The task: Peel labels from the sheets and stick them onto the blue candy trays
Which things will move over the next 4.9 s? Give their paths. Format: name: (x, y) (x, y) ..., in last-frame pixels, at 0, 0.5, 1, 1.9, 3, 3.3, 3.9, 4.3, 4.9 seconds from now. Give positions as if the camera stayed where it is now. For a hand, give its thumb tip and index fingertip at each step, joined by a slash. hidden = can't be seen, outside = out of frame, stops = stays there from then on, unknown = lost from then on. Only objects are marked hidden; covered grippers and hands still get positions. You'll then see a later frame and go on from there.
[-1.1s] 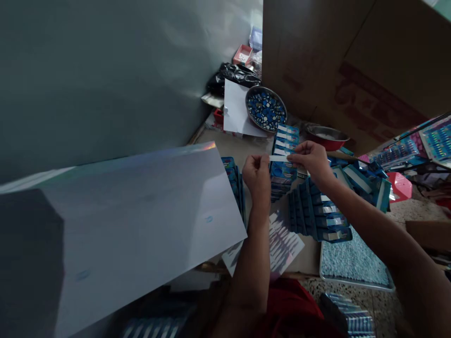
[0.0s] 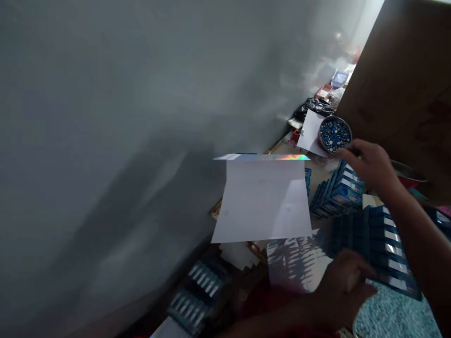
white folded holographic label sheet: (263, 197) (260, 206) (271, 204) (265, 202) (263, 187) (263, 187) (263, 187) (263, 187) (258, 190)
holographic label strip: hidden hidden hidden (237, 178) (343, 195) (342, 191) (344, 193) (349, 193) hidden
holographic label strip: hidden hidden hidden hidden (358, 224) (351, 217) (354, 215) (375, 229) (312, 172)
left hand: (377, 309)/(391, 305) (228, 162)/(229, 163) (226, 162)/(229, 170) (219, 158)/(223, 171) (339, 191)/(335, 198) (335, 184)/(333, 193) (332, 188)/(325, 194) (342, 292)/(344, 296) (231, 189)/(223, 185)
right hand: (336, 152)/(341, 158) (262, 165)/(257, 161) (244, 179)/(235, 168) (241, 187)/(241, 191) (351, 194)/(354, 205) (351, 194)/(352, 201) (346, 195)/(355, 201) (344, 196)/(354, 206) (300, 147)/(305, 162)

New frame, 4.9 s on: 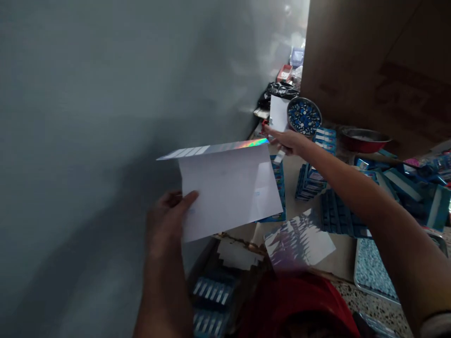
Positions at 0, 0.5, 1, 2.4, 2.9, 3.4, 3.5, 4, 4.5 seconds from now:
white folded holographic label sheet: (225, 188) (334, 164) (345, 176) (345, 176) (345, 176) (350, 183) (349, 190) (345, 189) (335, 192)
holographic label strip: (280, 156) (296, 150) (323, 141) (261, 158) (267, 159) stops
left hand: (195, 196)/(185, 194) (311, 170)/(293, 143) (292, 167)/(283, 159) (261, 160)/(253, 159) (266, 162)/(254, 160) (326, 150)/(317, 146) (325, 163)/(318, 155) (316, 156)/(313, 152) (309, 157)/(309, 155)

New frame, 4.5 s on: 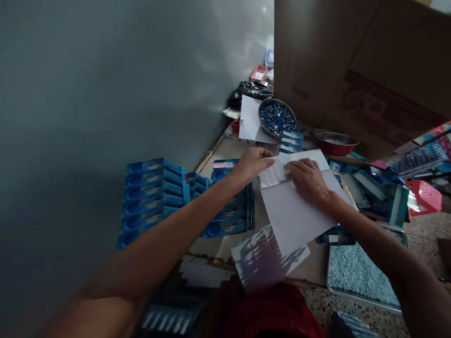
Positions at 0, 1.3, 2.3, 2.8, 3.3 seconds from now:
white folded holographic label sheet: (300, 199) (237, 165) stops
holographic label strip: (286, 170) (218, 178) (218, 172) (221, 175) (226, 173)
left hand: (274, 162)/(274, 160) (192, 190)/(211, 174) (207, 168)/(205, 176) (211, 172)/(206, 178) (219, 171)/(219, 178)
right hand: (290, 172)/(285, 168) (226, 176)/(238, 182) (230, 170)/(239, 172) (231, 172)/(237, 172) (232, 174)/(245, 171)

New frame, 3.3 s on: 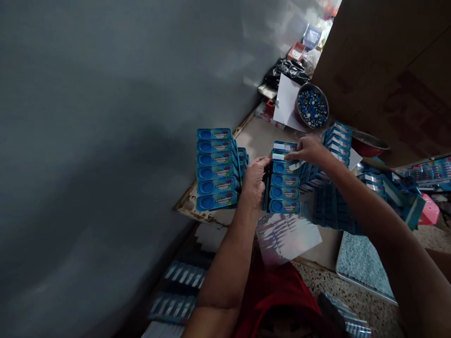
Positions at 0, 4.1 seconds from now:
left hand: (277, 153)/(271, 159) (335, 144)/(318, 139)
right hand: (284, 157)/(296, 157) (360, 183)/(367, 162)

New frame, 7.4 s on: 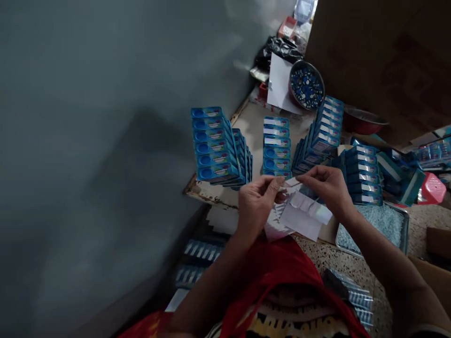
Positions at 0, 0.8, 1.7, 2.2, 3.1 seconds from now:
holographic label strip: (291, 183) (268, 151) stops
holographic label strip: hidden hidden (283, 164) (268, 163) (265, 164)
left hand: (286, 175)/(284, 184) (259, 149)/(256, 135) (274, 165)/(269, 161) (255, 160)/(253, 166) (272, 210)/(272, 209)
right hand: (294, 175)/(302, 183) (277, 149)/(281, 156) (275, 123)/(286, 135) (274, 157)/(285, 151) (303, 201)/(303, 189)

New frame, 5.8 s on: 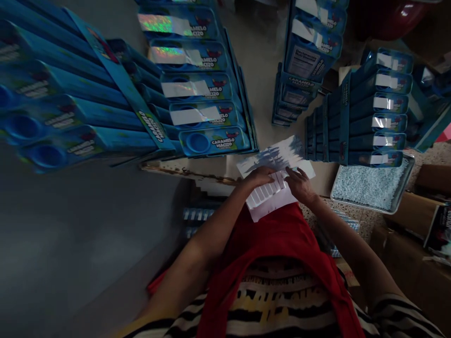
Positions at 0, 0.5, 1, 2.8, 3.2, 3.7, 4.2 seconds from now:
white folded holographic label sheet: (270, 195) (270, 196) (268, 194) (273, 173) (271, 185) stops
holographic label strip: hidden hidden hidden (299, 170) (291, 180) (269, 189) (214, 167)
holographic label strip: hidden hidden hidden hidden (318, 201) (292, 199) (253, 197)
left hand: (273, 182)/(278, 178) (275, 180)/(279, 178) (271, 179)/(278, 176) (290, 176)/(294, 166) (268, 179)/(279, 170) (258, 195)/(246, 177) (184, 170)/(159, 133)
right hand: (287, 181)/(285, 182) (288, 179)/(286, 180) (287, 182)/(285, 181) (307, 178)/(313, 183) (300, 183)/(308, 190) (275, 193)/(285, 192) (231, 161)/(250, 167)

